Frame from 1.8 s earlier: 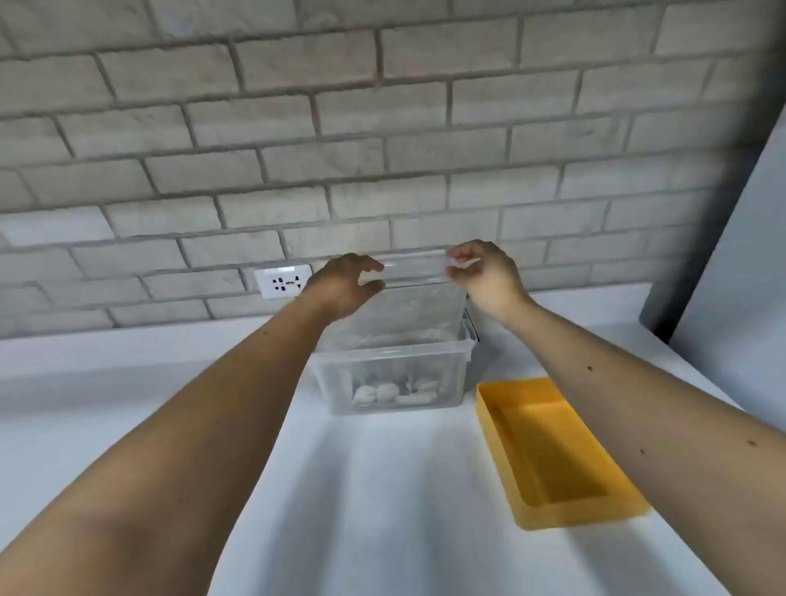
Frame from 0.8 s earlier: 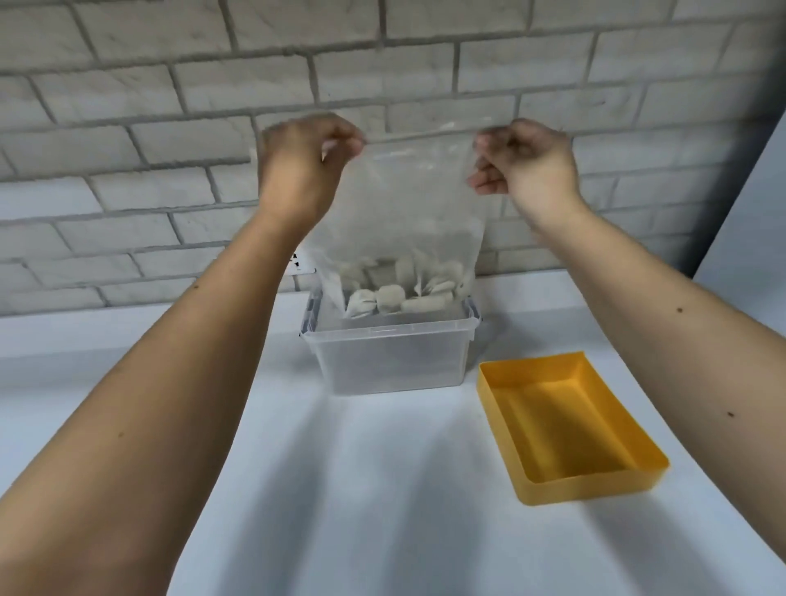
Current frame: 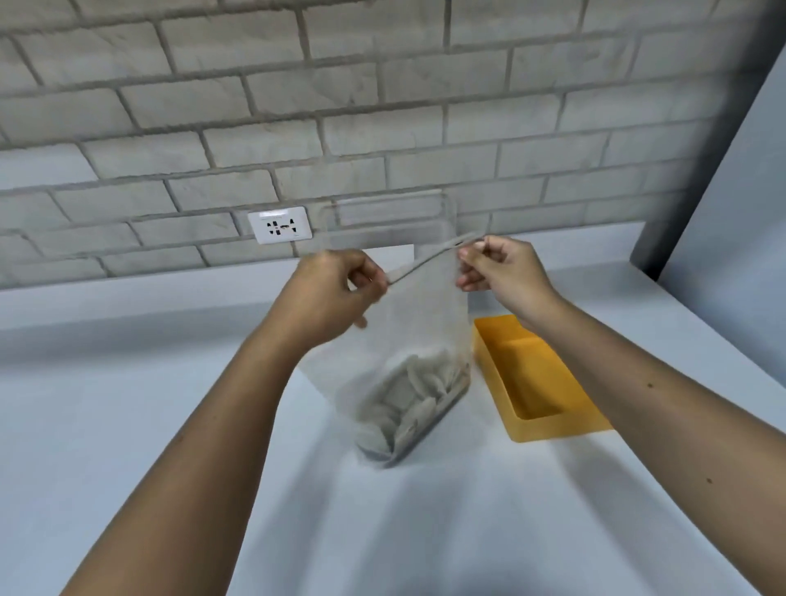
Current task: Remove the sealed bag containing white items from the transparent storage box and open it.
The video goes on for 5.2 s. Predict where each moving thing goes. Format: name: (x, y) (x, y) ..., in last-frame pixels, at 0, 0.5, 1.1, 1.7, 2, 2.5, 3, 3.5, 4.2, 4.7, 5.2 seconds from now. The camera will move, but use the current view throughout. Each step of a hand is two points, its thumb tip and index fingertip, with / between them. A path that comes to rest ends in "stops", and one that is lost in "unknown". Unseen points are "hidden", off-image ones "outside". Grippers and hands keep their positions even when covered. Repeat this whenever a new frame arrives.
clear zip bag: (399, 362) (411, 381) (413, 393) (415, 391) (414, 393) (412, 394) (409, 395) (417, 393) (416, 372) (428, 371) (433, 357)
left hand: (380, 281)/(383, 288) (439, 299)/(444, 308) (456, 289)/(458, 288) (447, 278)/(449, 286) (436, 283)/(443, 288) (429, 282)/(438, 286) (424, 318)/(427, 324) (417, 303)/(421, 303) (393, 323)/(405, 326) (430, 341)/(431, 360) (400, 325)/(411, 325)
right hand: (465, 252)/(462, 257) (458, 284)/(459, 298) (464, 289)/(459, 293) (457, 290)/(450, 291) (455, 293)/(446, 294) (444, 304)/(446, 318) (444, 308)/(437, 322) (428, 313)/(433, 333) (457, 313)/(446, 323) (444, 327)/(439, 335) (449, 314)/(441, 327)

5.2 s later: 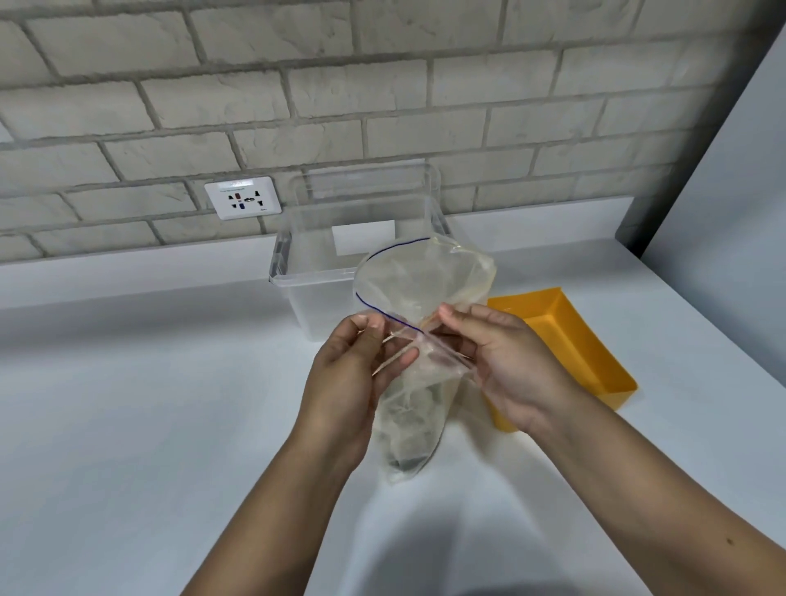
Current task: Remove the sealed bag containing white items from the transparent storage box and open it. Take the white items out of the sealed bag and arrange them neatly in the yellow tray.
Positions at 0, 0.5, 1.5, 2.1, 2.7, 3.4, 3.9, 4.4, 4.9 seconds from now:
clear zip bag: (420, 356) (416, 363) (432, 377) (434, 357) (417, 378) (421, 377) (408, 381) (413, 392) (409, 394)
left hand: (383, 320)/(395, 320) (318, 305)/(361, 327) (414, 302)/(383, 308) (343, 296)/(391, 304) (352, 328)/(336, 338) (353, 356)/(378, 358) (328, 357)/(368, 370) (367, 394)/(376, 391) (378, 380)/(389, 355)
right hand: (438, 307)/(429, 322) (482, 290)/(473, 304) (436, 275)/(434, 301) (474, 300)/(469, 303) (467, 329)/(452, 334) (477, 327)/(466, 347) (458, 347)/(469, 346) (446, 351)/(443, 347) (427, 370)/(424, 365)

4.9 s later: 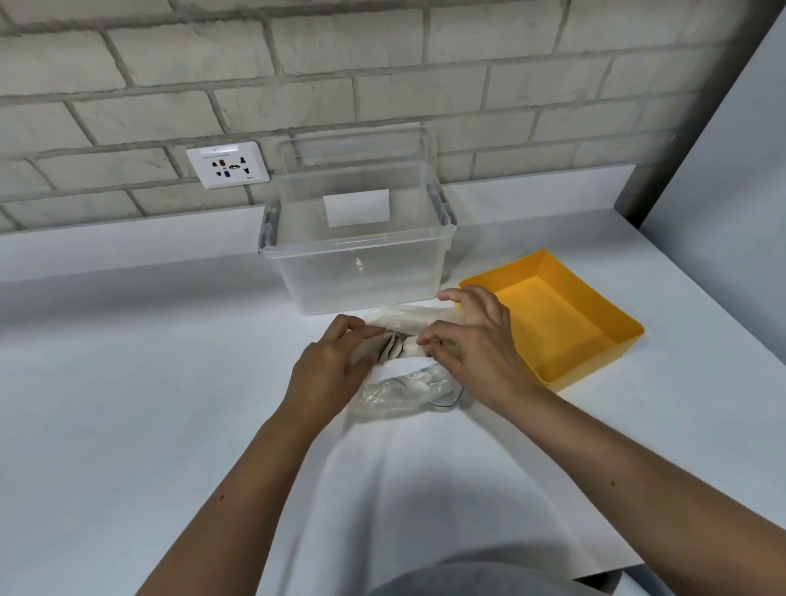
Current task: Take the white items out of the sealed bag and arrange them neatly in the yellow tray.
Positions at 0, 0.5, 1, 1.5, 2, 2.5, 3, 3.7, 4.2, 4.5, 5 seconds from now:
first bunch of white sachets: hidden hidden hidden hidden hidden (380, 344) (408, 345) (363, 333) (393, 344) (406, 345) (378, 345)
left hand: (373, 353)/(384, 328) (399, 372)/(405, 349) (351, 394)/(351, 335) (378, 371)/(371, 328) (390, 337)/(372, 337) (375, 340)/(371, 344) (383, 337)/(394, 347) (355, 329)/(358, 325) (388, 338)/(394, 338) (402, 345)/(406, 344) (369, 345)/(372, 340)
right hand: (423, 343)/(421, 337) (419, 400)/(425, 304) (439, 382)/(425, 306) (426, 366)/(422, 322) (423, 353)/(421, 343) (406, 365)/(412, 365) (418, 345)/(420, 343) (405, 349)/(403, 332) (417, 368)/(423, 362) (408, 346)/(419, 338) (414, 332)/(425, 321)

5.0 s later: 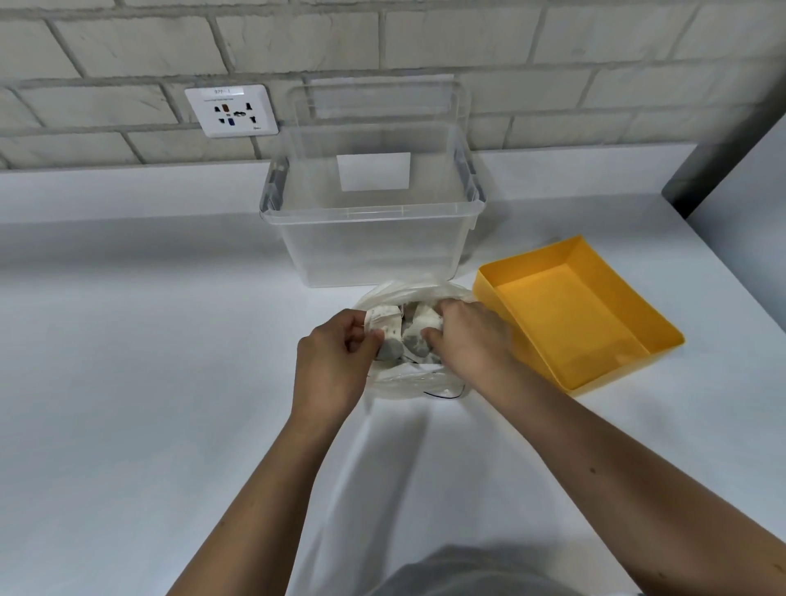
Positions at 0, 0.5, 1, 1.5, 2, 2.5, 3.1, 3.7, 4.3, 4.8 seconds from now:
yellow tray: (577, 315) (577, 315) (577, 315) (577, 315) (577, 315) (577, 315) (570, 329) (582, 348) (591, 347) (591, 347)
first bunch of white sachets: (384, 332) (400, 340) (390, 337) (379, 331) (437, 307) (475, 293) (482, 296) (480, 297) (485, 307) (500, 314)
white sachet: hidden hidden hidden (412, 346) (520, 282) (552, 322) (520, 285) (516, 313) (517, 294) (534, 275)
left hand: (375, 331)/(378, 326) (390, 326)/(396, 333) (384, 341)/(386, 324) (369, 332)/(375, 320) (430, 308)/(435, 300) (470, 292)/(471, 286) (477, 295)/(480, 284) (475, 297)/(476, 286) (479, 305)/(479, 296) (495, 310)/(495, 309)
right hand: (425, 318)/(438, 307) (432, 361)/(437, 356) (416, 313)/(415, 304) (403, 347)/(411, 336) (533, 274)/(534, 271) (560, 314)/(558, 318) (526, 272)/(527, 274) (521, 302)/(519, 302) (524, 284)/(530, 290) (541, 277)/(538, 281)

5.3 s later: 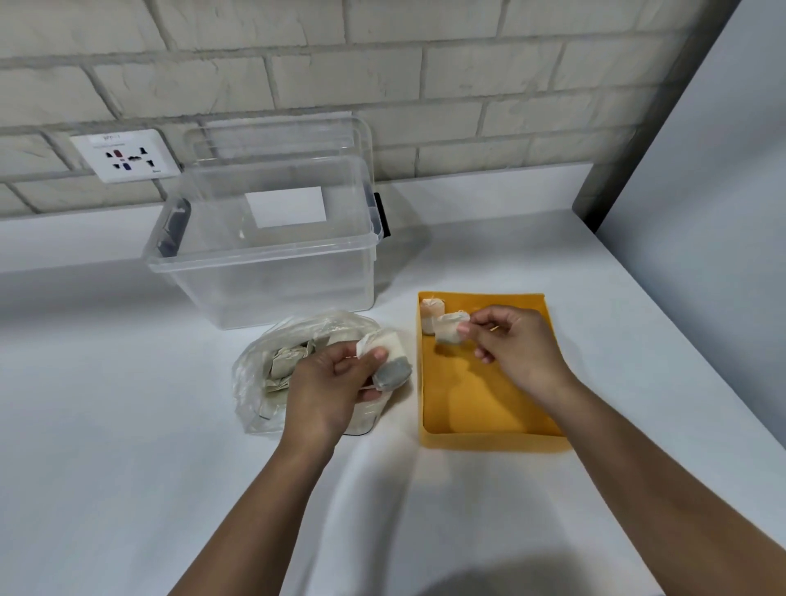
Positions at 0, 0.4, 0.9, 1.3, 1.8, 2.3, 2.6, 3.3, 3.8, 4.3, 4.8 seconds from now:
first bunch of white sachets: (386, 360) (382, 364) (392, 360) (399, 365) (391, 354) (389, 356) (387, 354) (386, 360) (408, 351) (433, 347) (430, 342)
white sachet: (451, 327) (434, 326) (430, 313) stops
white sachet: hidden hidden hidden (415, 356) (434, 339) (432, 331) (432, 320) stops
white sachet: hidden hidden hidden hidden hidden hidden (402, 353) (435, 337) (432, 328) stops
left hand: (381, 350)/(381, 351) (369, 353)/(377, 358) (382, 347)/(384, 352) (398, 353)/(398, 355) (383, 342)/(387, 346) (380, 346)/(382, 350) (388, 340)/(389, 343) (375, 343)/(382, 346) (405, 337)/(405, 337) (353, 341)/(358, 339) (308, 336)/(313, 333)
right hand: (461, 324)/(464, 324) (440, 322)/(444, 320) (421, 333)/(423, 336) (424, 353)/(428, 351) (441, 335)/(443, 336) (439, 310)/(446, 309) (404, 354)/(415, 353) (434, 331)/(443, 331) (410, 361)/(417, 352) (430, 352)/(442, 352) (405, 337)/(418, 315)

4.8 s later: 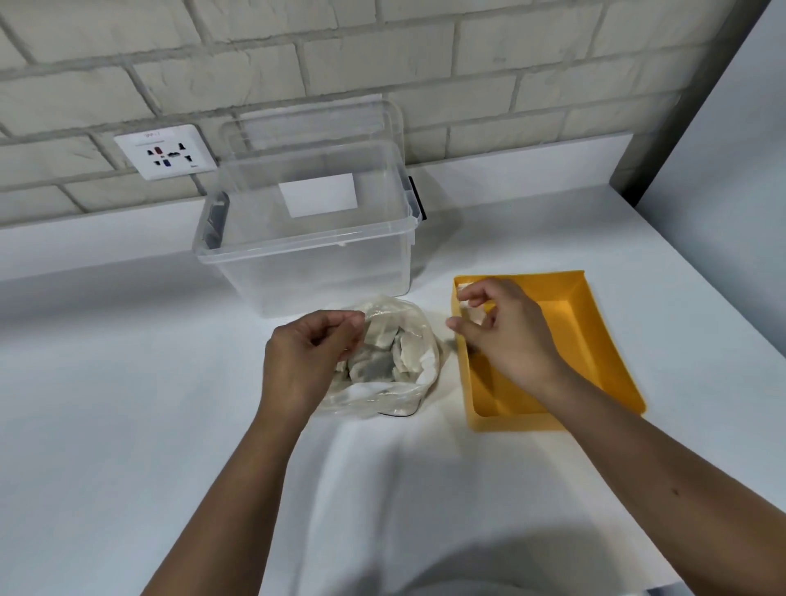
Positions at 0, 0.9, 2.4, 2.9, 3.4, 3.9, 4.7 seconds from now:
second bunch of white sachets: hidden (371, 343) (371, 362) (347, 358) (347, 356) (343, 361) (347, 351)
left hand: (355, 321)/(359, 318) (373, 328)/(373, 319) (358, 345)/(372, 366) (336, 355)/(331, 374) (335, 359)/(336, 371) (336, 361)/(332, 378) (337, 348)/(341, 350)
right hand: (448, 320)/(460, 298) (377, 348)/(391, 345) (391, 375)/(387, 384) (378, 341)/(385, 335) (380, 338)/(379, 332) (361, 368)/(364, 342) (409, 320)/(406, 325)

